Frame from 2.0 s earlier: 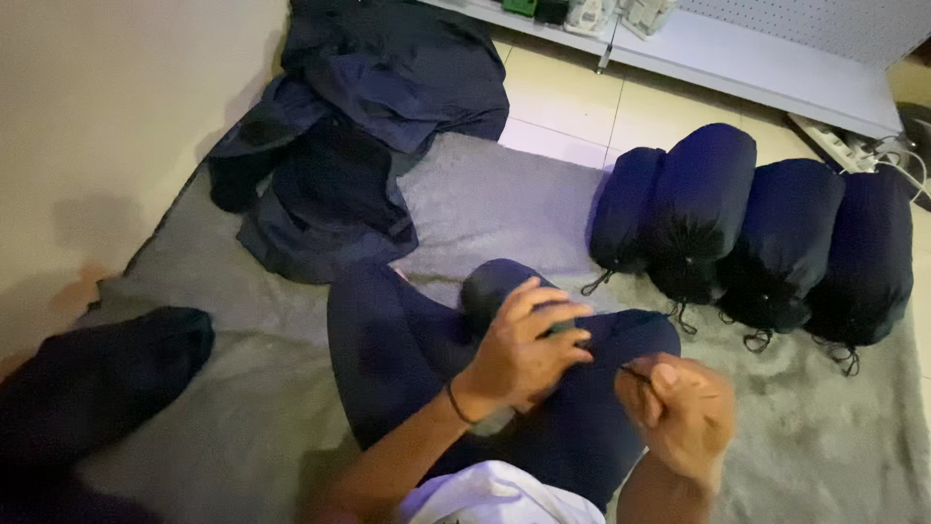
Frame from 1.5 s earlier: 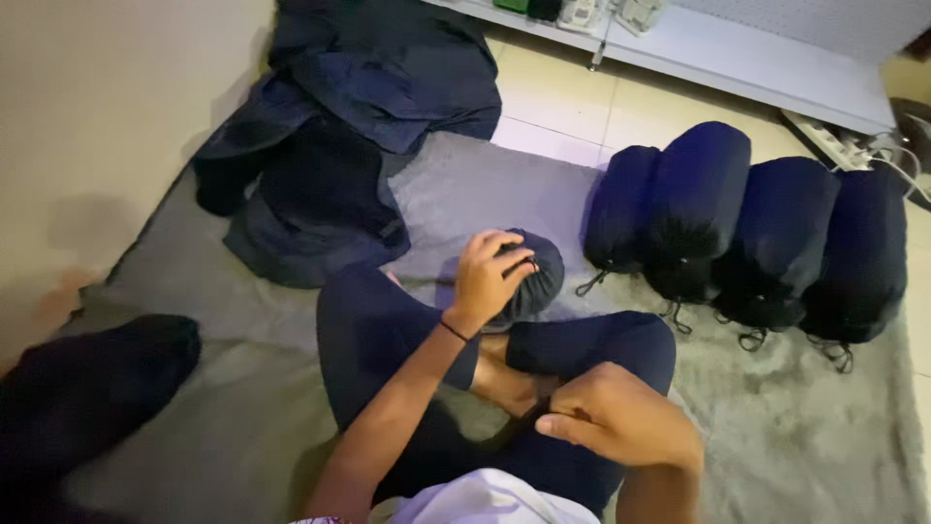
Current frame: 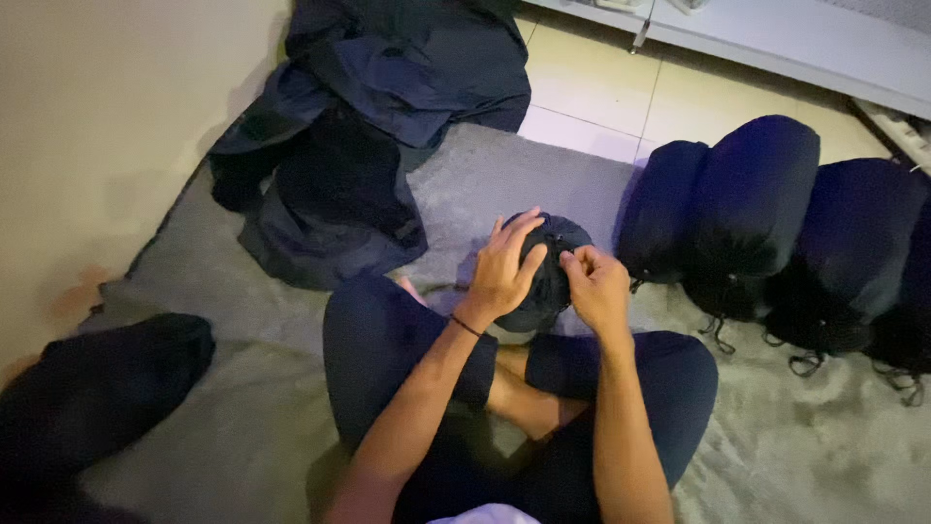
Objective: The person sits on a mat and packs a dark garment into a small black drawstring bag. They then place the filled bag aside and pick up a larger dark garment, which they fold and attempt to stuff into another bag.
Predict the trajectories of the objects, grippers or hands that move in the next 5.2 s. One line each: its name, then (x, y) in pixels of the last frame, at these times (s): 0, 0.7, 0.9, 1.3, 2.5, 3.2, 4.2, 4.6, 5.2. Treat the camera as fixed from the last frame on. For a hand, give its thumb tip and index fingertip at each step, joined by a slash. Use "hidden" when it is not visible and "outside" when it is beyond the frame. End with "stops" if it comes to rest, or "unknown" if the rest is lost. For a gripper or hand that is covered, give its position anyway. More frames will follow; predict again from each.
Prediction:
stuffed black drawstring bag: (544, 272) (544, 273) (546, 280) (550, 282) (528, 275) (535, 289) stops
left hand: (545, 249)/(546, 223) (561, 301)/(531, 228) (564, 307)/(538, 249) (566, 309)/(536, 282) (524, 274)/(532, 285) (549, 300)/(548, 305) (541, 284)/(549, 288) (551, 291)/(538, 291) (523, 271)/(519, 269)
right hand: (567, 261)/(573, 278) (585, 265)/(586, 288) (583, 271)/(582, 296) (586, 275)/(582, 302) (545, 311)/(549, 334) (562, 286)/(555, 300) (555, 291)/(552, 305) (553, 285)/(547, 294) (550, 294)/(539, 289)

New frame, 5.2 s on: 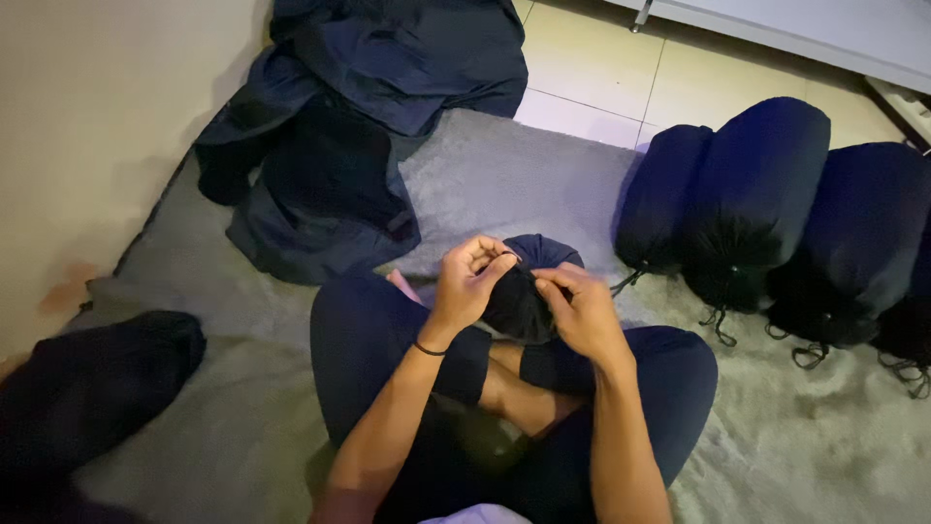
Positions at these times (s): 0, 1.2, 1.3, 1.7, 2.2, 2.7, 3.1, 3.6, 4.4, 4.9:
stuffed black drawstring bag: (527, 288) (516, 290) (509, 290) (518, 295) (527, 268) (511, 256) (521, 249) (535, 272) (530, 271) (550, 275)
left hand: (514, 264)/(509, 262) (500, 265)/(489, 273) (500, 262)/(490, 264) (487, 233)/(509, 238) (510, 238)/(487, 204) (503, 244)/(471, 230) (499, 236)/(482, 243) (476, 234)/(498, 216) (482, 231)/(495, 227) (523, 262)/(518, 231)
right hand: (541, 287)/(530, 283) (527, 296)/(518, 278) (542, 289)/(536, 258) (572, 253)/(564, 238) (581, 244)/(583, 223) (512, 261)/(549, 242) (528, 253)/(552, 250) (613, 265)/(588, 221) (517, 241)/(534, 217) (480, 264)/(499, 244)

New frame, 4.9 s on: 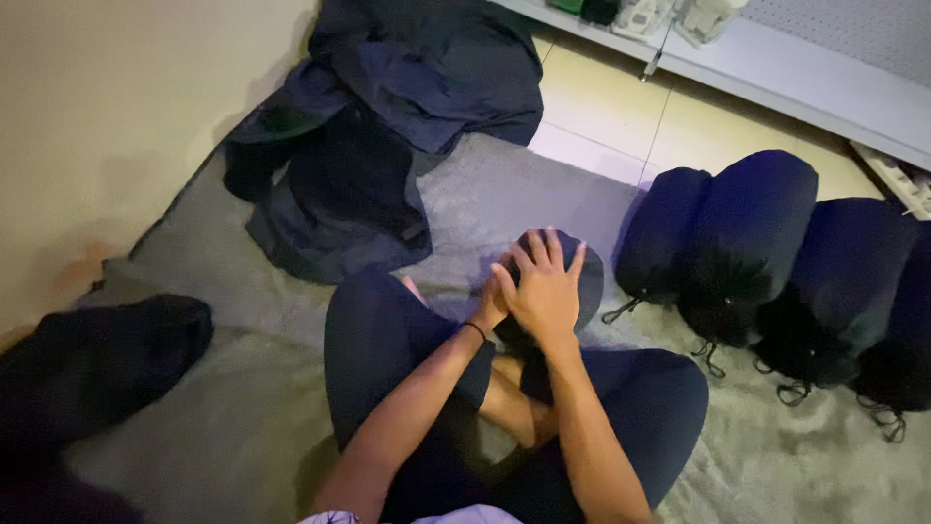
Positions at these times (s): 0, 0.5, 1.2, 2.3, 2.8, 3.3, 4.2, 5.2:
stuffed black drawstring bag: (556, 288) (589, 299) (552, 265) outside outside (925, 216) hidden hidden
dark zippered jacket: (337, 189) (337, 189) (337, 189) (337, 189) (337, 189) (337, 189) (374, 195) (470, 275)
left hand: (531, 274)/(527, 245) (542, 268)/(543, 271) (508, 269)/(506, 244) (526, 277)/(537, 283) (520, 282)/(524, 282) (479, 263)/(465, 249) (451, 223)/(438, 223) (526, 243)/(509, 231)
right hand: (493, 271)/(511, 254) (669, 268)/(651, 270) (597, 273)/(588, 274) outside outside (524, 305)/(544, 279) (508, 295)/(521, 291) (497, 324)/(503, 315)

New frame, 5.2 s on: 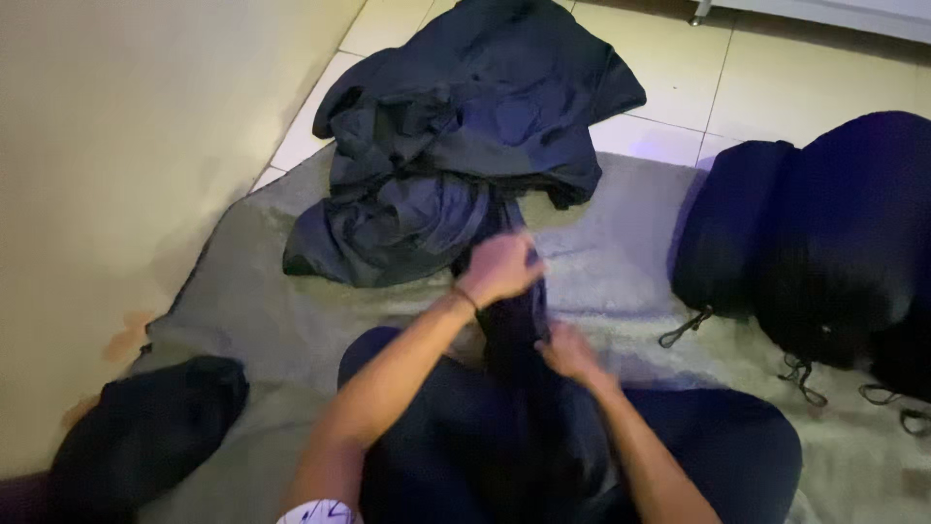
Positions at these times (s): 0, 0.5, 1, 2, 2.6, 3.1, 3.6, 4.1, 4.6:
dark zippered jacket: (502, 291) (490, 274) (497, 273) (509, 174) (524, 230) (549, 251) (538, 236) (534, 222) (553, 249)
dark navy nylon garment: (487, 90) (482, 80) (207, 185) (247, 248) stops
left hand: (551, 274)/(530, 259) (345, 52)/(338, 58) (215, 148)/(211, 156) outside (554, 372)/(507, 373) (421, 188)/(375, 155) (494, 236)/(443, 196) (563, 339)/(558, 322) (451, 244)/(408, 219)
right hand: (534, 350)/(541, 337) (520, 351)/(534, 345) (535, 327)/(532, 306) (629, 294)/(625, 278) (566, 363)/(627, 302) (772, 293)/(789, 283) (612, 350)/(663, 306) (574, 336)/(636, 300) (613, 320)/(630, 296)

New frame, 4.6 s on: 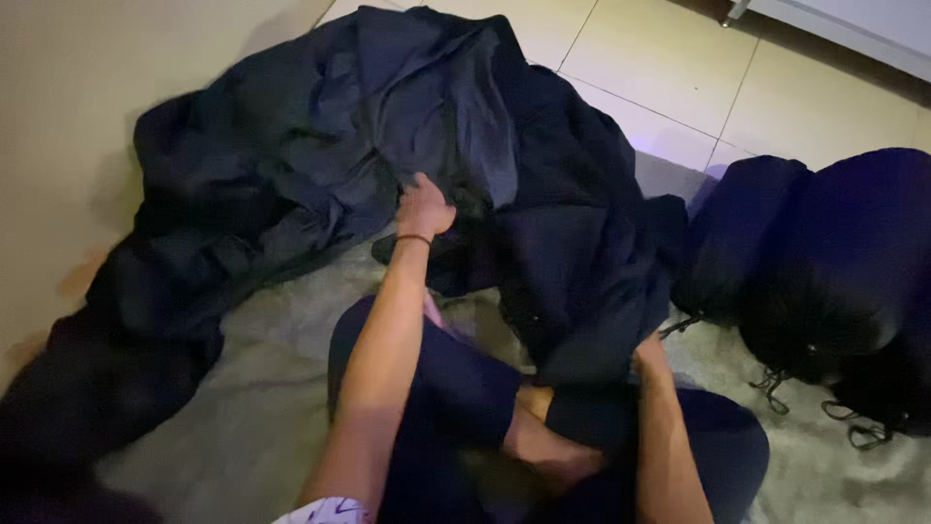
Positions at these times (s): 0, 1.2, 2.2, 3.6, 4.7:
dark zippered jacket: (560, 233) (562, 111) (636, 208) (583, 249) (601, 264)
left hand: (462, 212)/(419, 178) (388, 141)/(396, 142) (561, 200)/(502, 199) (553, 277)/(550, 272) (515, 241)/(475, 233)
right hand: (612, 312)/(629, 291) (802, 108)/(807, 136) (678, 388)/(715, 308) (543, 367)/(543, 365) (626, 459)/(602, 427)

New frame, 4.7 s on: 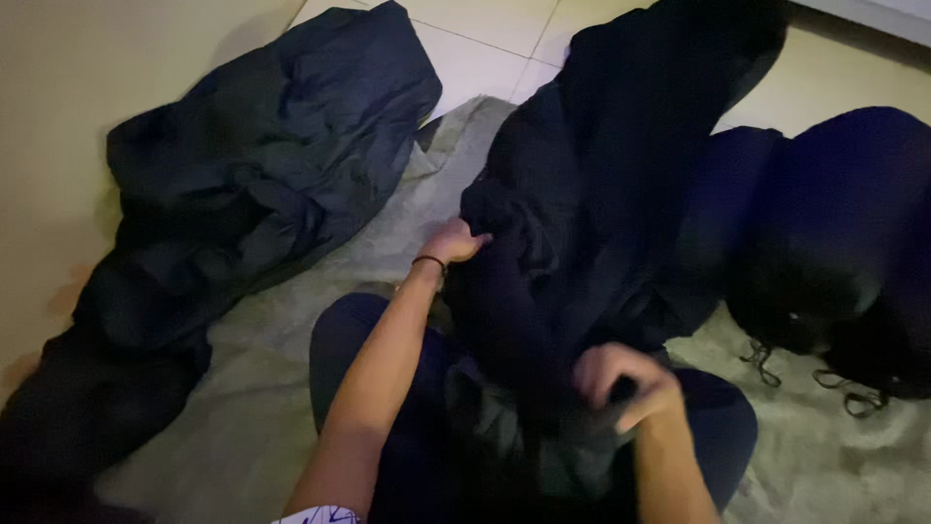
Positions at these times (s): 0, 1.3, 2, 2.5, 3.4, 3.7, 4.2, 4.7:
dark zippered jacket: (582, 247) (589, 267) (589, 269) (604, 273) stops
left hand: (498, 232)/(459, 228) (569, 289)/(557, 267) (545, 246)/(539, 247) (572, 335)/(569, 300) (547, 246)/(540, 232) (576, 282)/(574, 268) (582, 292)/(584, 291) (587, 292)/(587, 279)
right hand: (615, 440)/(591, 411) (571, 342)/(555, 314) (595, 290)/(582, 289) (770, 291)/(744, 257) (638, 291)/(619, 319) (585, 307)/(594, 290) (599, 296)/(592, 299) (599, 298)/(598, 294)

